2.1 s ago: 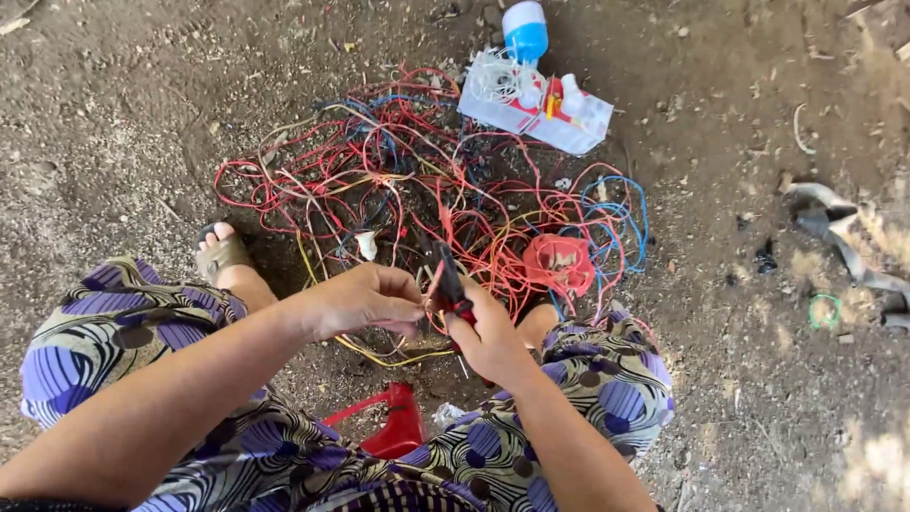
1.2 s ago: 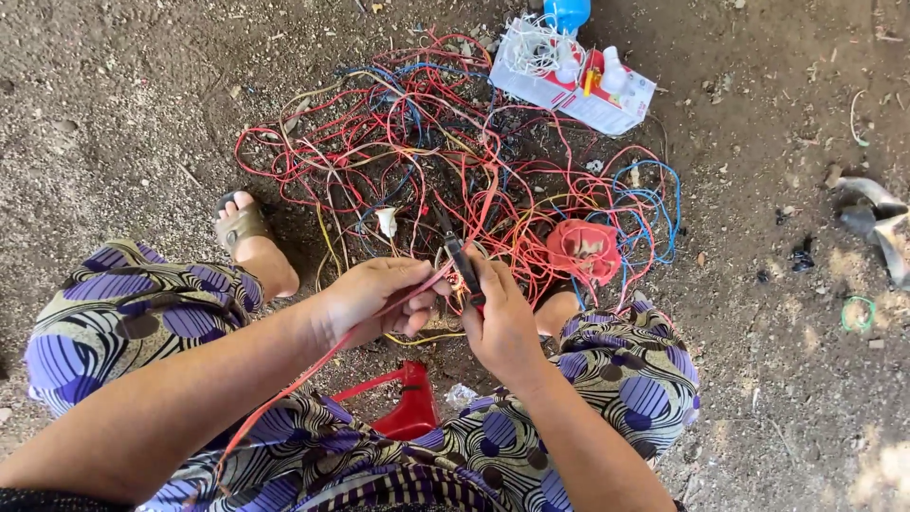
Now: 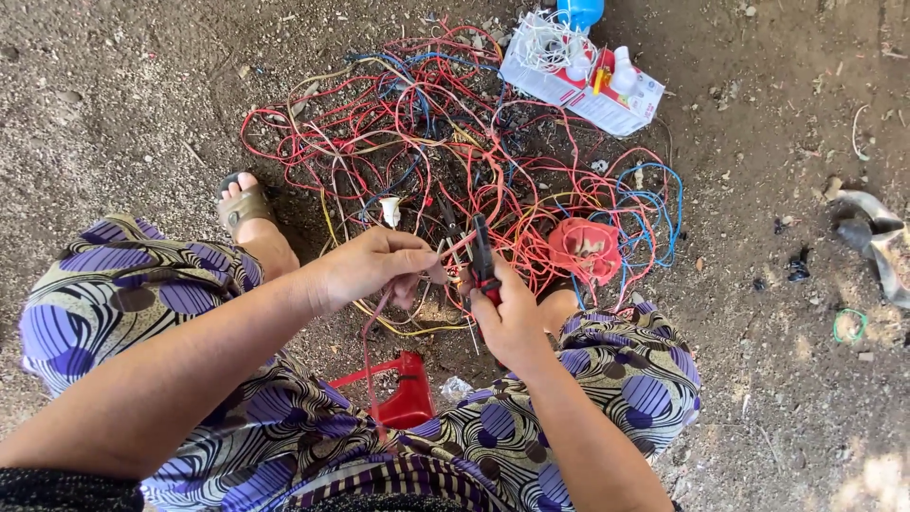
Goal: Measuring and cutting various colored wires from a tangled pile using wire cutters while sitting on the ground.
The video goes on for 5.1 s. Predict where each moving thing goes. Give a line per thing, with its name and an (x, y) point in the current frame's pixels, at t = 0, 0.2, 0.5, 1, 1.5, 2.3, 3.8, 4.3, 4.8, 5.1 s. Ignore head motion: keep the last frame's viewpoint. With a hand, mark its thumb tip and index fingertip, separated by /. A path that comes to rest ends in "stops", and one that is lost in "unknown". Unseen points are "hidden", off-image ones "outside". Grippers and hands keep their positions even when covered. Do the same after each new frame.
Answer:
black and red pliers: (485, 270) (486, 272) (476, 290) (469, 291) (458, 293) (468, 278) (456, 277) (459, 296) stops
faded red wire piece: (452, 247) (452, 246) (456, 245) (448, 257) (438, 259) (443, 267) (437, 264) (437, 254) (435, 239) (436, 247)
left hand: (430, 259)/(437, 279) (429, 252)/(434, 264) (438, 257)/(440, 254) (427, 261)/(431, 271) (424, 271)/(432, 276) (425, 283)/(434, 291) (428, 260)/(436, 271) (424, 259)/(418, 269) (419, 251)/(425, 261) (420, 257)/(424, 269)
right hand: (477, 291)/(470, 261) (474, 292)/(468, 262) (458, 304)/(452, 266) (463, 311)/(447, 272) (449, 317)/(436, 298) (464, 301)/(452, 272) (463, 303)/(448, 259) (448, 316)/(433, 288) stops

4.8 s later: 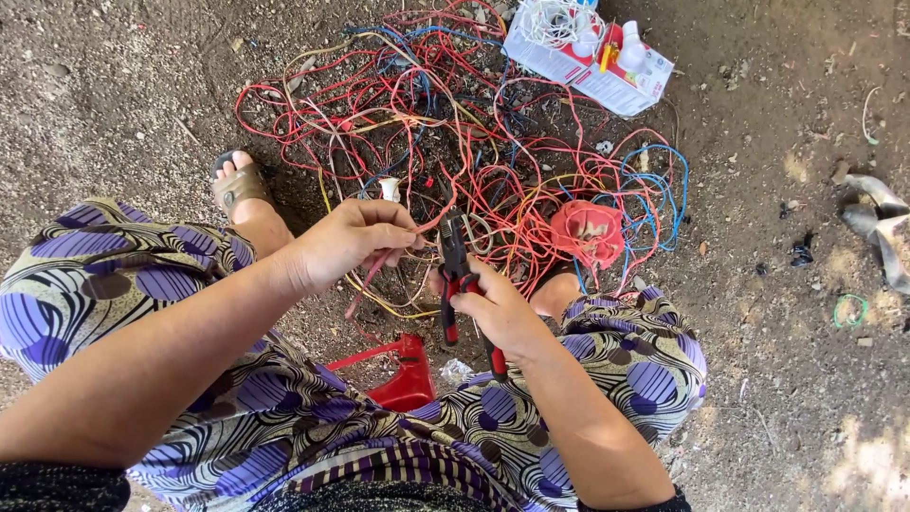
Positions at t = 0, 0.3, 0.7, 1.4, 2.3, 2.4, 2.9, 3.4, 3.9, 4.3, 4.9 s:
black and red pliers: (459, 280) (457, 281) (460, 281) (464, 266) (488, 259) (487, 260) (515, 251) (503, 253) (461, 258) (466, 260) (470, 269)
faded red wire piece: (429, 225) (431, 232) (430, 254) (434, 207) (451, 215) (449, 214) (471, 213) (471, 211) (443, 203) (434, 219) (443, 208)
left hand: (413, 237)/(419, 248) (414, 244)/(418, 255) (420, 266)/(423, 290) (401, 214)/(399, 216) (416, 234)/(413, 242) (417, 238)/(411, 244) (420, 237)/(439, 240) (416, 241)/(416, 240) (414, 232)/(417, 224) (420, 221)/(429, 233) (415, 207)/(406, 211)
right hand: (449, 301)/(433, 277) (446, 302)/(432, 274) (447, 302)/(433, 272) (457, 280)/(447, 240) (475, 271)/(472, 228) (477, 272)/(473, 227) (502, 263)/(499, 225) (490, 265)/(486, 230) (463, 290)/(452, 245) (459, 279)/(450, 234) (464, 280)/(456, 246)

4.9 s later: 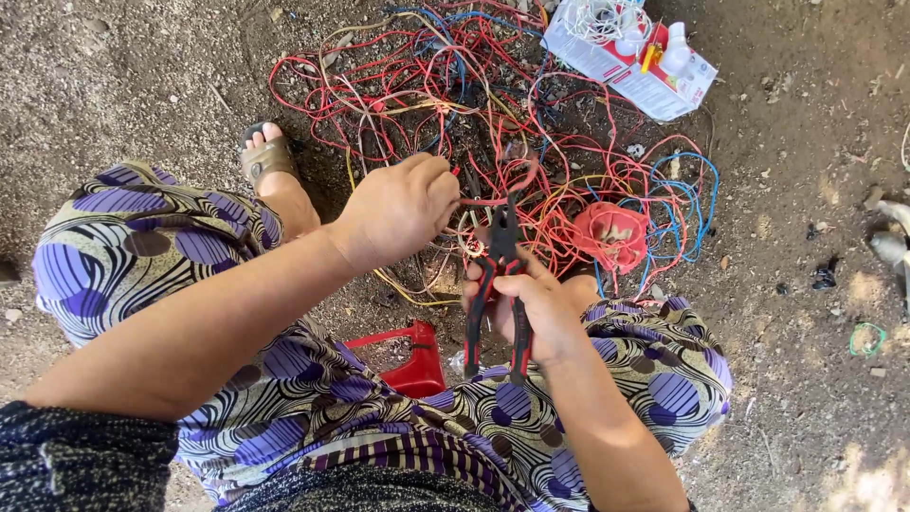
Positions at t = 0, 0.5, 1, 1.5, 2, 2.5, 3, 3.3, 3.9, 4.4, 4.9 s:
faded red wire piece: (483, 202) (486, 210) (472, 224) (473, 226) (476, 228) (477, 236) (488, 230) (481, 230) (478, 210) (465, 232) (480, 207)
left hand: (456, 198)/(446, 202) (445, 220)/(459, 237) (461, 229)/(465, 228) (448, 235)/(461, 245) (456, 230)/(454, 239) (454, 250)/(461, 256) (456, 237)/(459, 261) (455, 254)/(462, 258) (451, 215)/(445, 231) (454, 241)/(455, 247) (452, 207)/(452, 235)
right hand: (495, 277)/(490, 242) (504, 276)/(502, 238) (483, 289)/(475, 251) (506, 273)/(504, 224) (474, 290)/(467, 262) (493, 281)/(485, 256) (501, 279)/(498, 236) (497, 286)/(490, 250) (493, 280)/(487, 248) (481, 292)/(467, 268) (496, 274)/(491, 244)

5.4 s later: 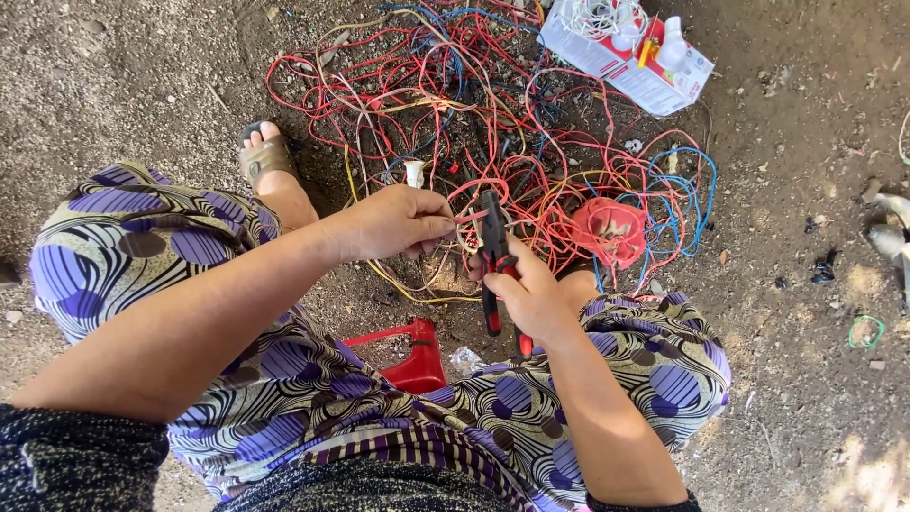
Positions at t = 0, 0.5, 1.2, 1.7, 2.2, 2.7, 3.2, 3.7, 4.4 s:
black and red pliers: (498, 259) (499, 255) (505, 255) (480, 265) (511, 236) (497, 263) (501, 256) (509, 240) (507, 252)
left hand: (446, 224)/(453, 233) (445, 196)/(438, 220) (430, 215)/(420, 213) (449, 237)/(447, 239) (446, 216)/(454, 241) (455, 201)/(440, 206) (444, 214)/(455, 237) (444, 233)/(451, 240) (430, 228)/(447, 237)
right hand: (487, 276)/(480, 243) (491, 268)/(484, 237) (496, 266)/(487, 230) (472, 284)/(459, 263) (499, 257)/(496, 229) (492, 270)/(475, 242) (491, 272)/(479, 245) (497, 261)/(487, 244) (500, 269)/(491, 232)

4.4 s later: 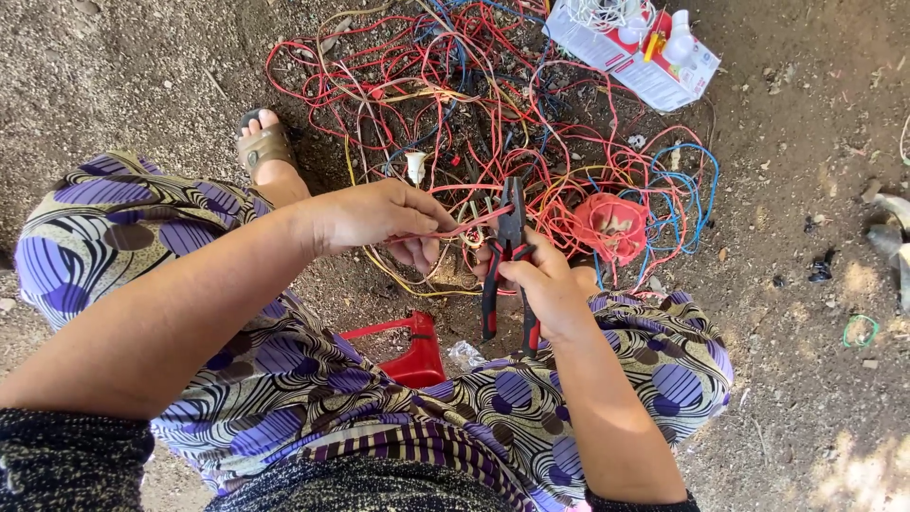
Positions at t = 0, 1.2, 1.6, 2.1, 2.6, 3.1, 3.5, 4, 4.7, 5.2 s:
black and red pliers: (512, 249) (515, 249) (505, 253) (476, 267) (503, 257) (480, 244) (489, 265) (485, 263) (482, 232) (483, 253)
faded red wire piece: (479, 219) (478, 226) (468, 224) (450, 233) (466, 230) (456, 232) (456, 239) (434, 260) (463, 222) (460, 218)
left hand: (434, 223)/(452, 232) (430, 254)/(443, 258) (419, 248)/(429, 248) (436, 237)/(440, 252) (428, 245)/(430, 259) (439, 234)/(447, 244) (434, 249)/(441, 262) (390, 281)/(391, 291) (442, 239)/(449, 235) (440, 233)/(447, 238)
right hand: (504, 266)/(496, 228) (506, 264)/(499, 226) (496, 268)/(487, 241) (468, 286)/(453, 270) (491, 270)/(480, 250) (486, 272)/(480, 233) (476, 282)/(461, 265) (474, 279)/(459, 259) (494, 262)/(494, 207) (475, 275)/(468, 232)

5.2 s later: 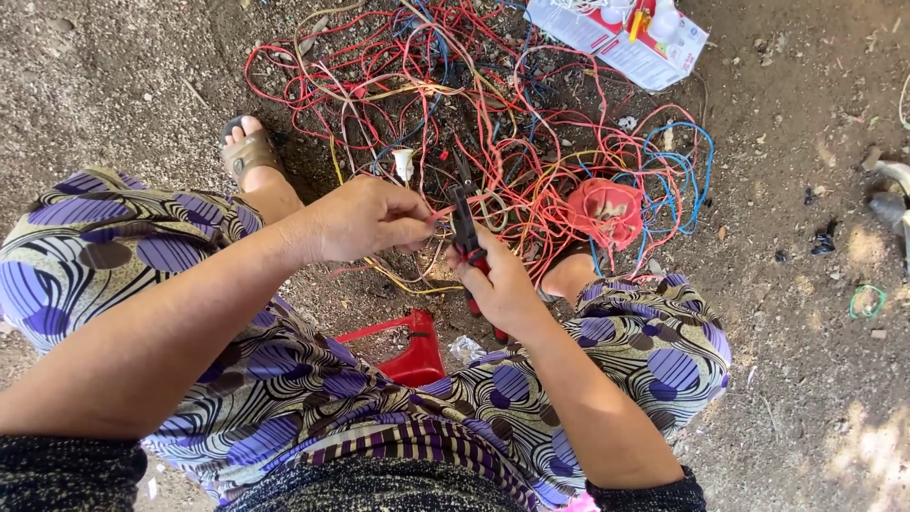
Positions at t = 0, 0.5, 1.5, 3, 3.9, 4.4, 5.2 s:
black and red pliers: (469, 247) (455, 237) (460, 240) (470, 242) (456, 232) (471, 257) (462, 233)
faded red wire piece: (442, 213) (434, 225) (435, 237) (444, 205) (431, 219) (442, 217) (439, 226)
left hand: (421, 230)/(430, 235) (414, 237)/(426, 240) (421, 249)/(431, 254) (426, 218)/(425, 222) (425, 207)/(436, 228) (427, 216)/(413, 228) (435, 221)/(443, 235)
right hand: (462, 270)/(453, 227) (470, 268)/(462, 214) (464, 272)/(456, 225) (463, 264)/(458, 224) (467, 263)/(462, 207) (459, 272)/(452, 233) (471, 261)/(463, 208)

